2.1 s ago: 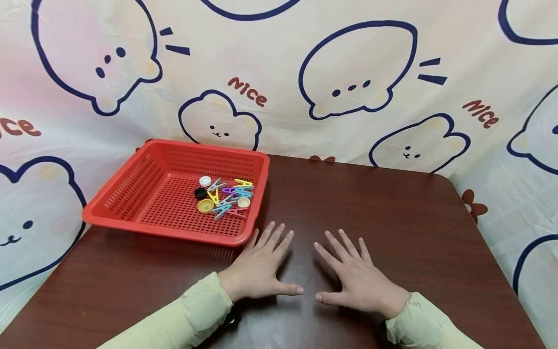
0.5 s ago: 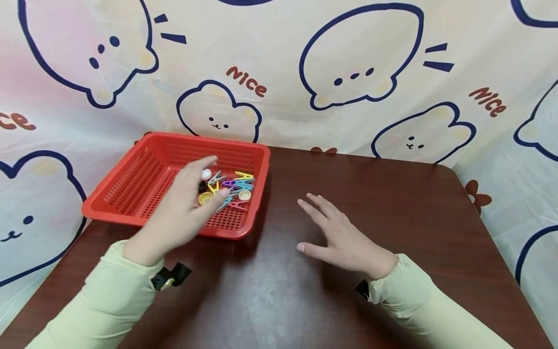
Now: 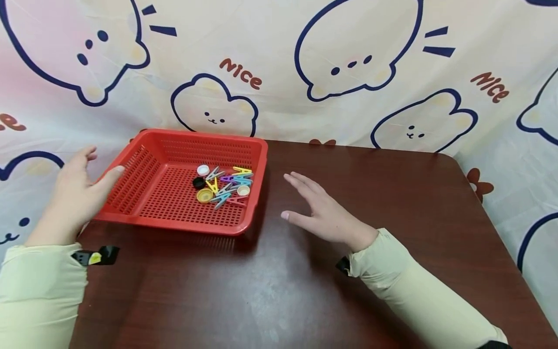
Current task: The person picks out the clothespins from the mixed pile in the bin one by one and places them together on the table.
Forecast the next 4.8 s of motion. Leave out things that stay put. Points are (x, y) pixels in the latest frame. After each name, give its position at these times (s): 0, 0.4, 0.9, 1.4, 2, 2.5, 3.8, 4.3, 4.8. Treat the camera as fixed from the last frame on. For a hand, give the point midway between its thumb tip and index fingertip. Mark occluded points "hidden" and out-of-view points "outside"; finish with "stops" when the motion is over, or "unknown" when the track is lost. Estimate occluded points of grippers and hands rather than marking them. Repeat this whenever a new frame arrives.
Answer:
red plastic basket: (180, 181) (181, 181) (187, 180) (203, 182) stops
left hand: (100, 156) (95, 178) (114, 183) (136, 189) (141, 189) stops
right hand: (278, 195) (267, 185) (265, 185) (261, 178) (223, 170) (217, 192) (218, 178) (218, 179) (219, 184)

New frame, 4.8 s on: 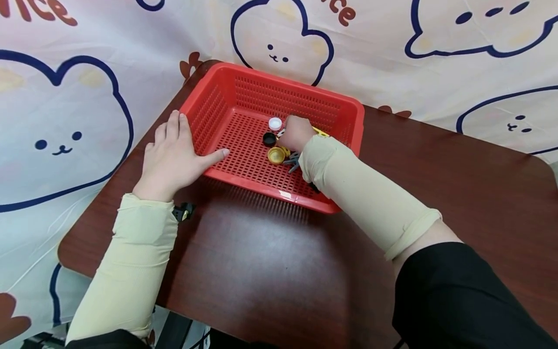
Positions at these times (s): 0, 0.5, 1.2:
yellow clothespin: (284, 149) (281, 131) (317, 105)
right hand: (275, 142) (272, 121) (306, 92)

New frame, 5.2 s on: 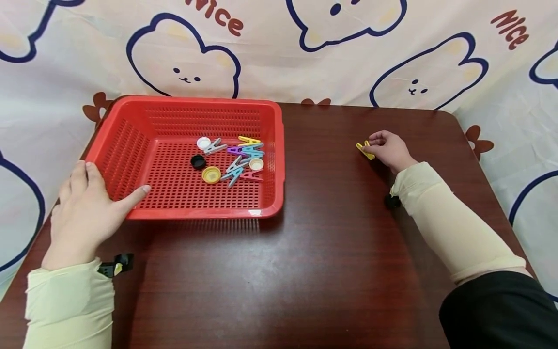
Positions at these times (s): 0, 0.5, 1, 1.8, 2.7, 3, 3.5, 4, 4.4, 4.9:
right hand: (360, 144) (363, 151) (371, 144) (359, 142) (322, 109) (276, 108) (202, 117) (173, 122) (181, 137) (193, 152)

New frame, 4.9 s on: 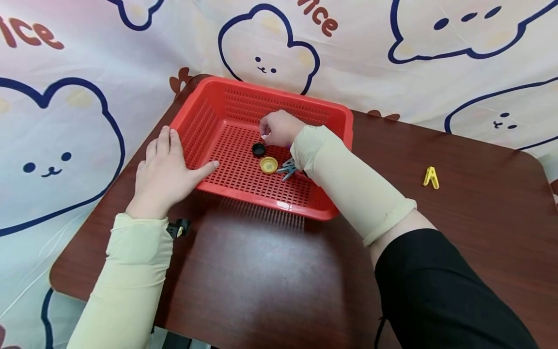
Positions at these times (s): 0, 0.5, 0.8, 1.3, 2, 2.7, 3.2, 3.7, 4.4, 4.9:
gray clothespin: (273, 140) (269, 140) (269, 142) (269, 142) (273, 129) (304, 124) (329, 132) (390, 134) (416, 156) (418, 169)
right hand: (258, 140) (263, 142) (264, 142) (263, 144) (261, 118) (291, 109) (316, 116) (377, 120) (405, 144) (409, 157)

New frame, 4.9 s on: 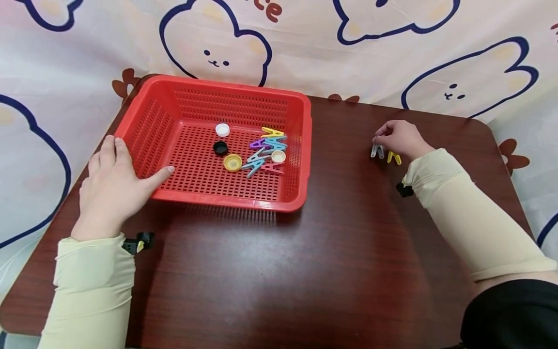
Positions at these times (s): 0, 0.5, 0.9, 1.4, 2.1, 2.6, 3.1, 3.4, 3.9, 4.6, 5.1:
purple clothespin: (258, 144) (258, 144) (258, 144) (258, 144) (258, 144) (258, 144) (258, 144) (258, 144) hidden hidden (239, 140)
right hand: (370, 139) (373, 144) (374, 144) (373, 145) (364, 126) (303, 110) (260, 117) (239, 124) (227, 134) (239, 140) (227, 131)

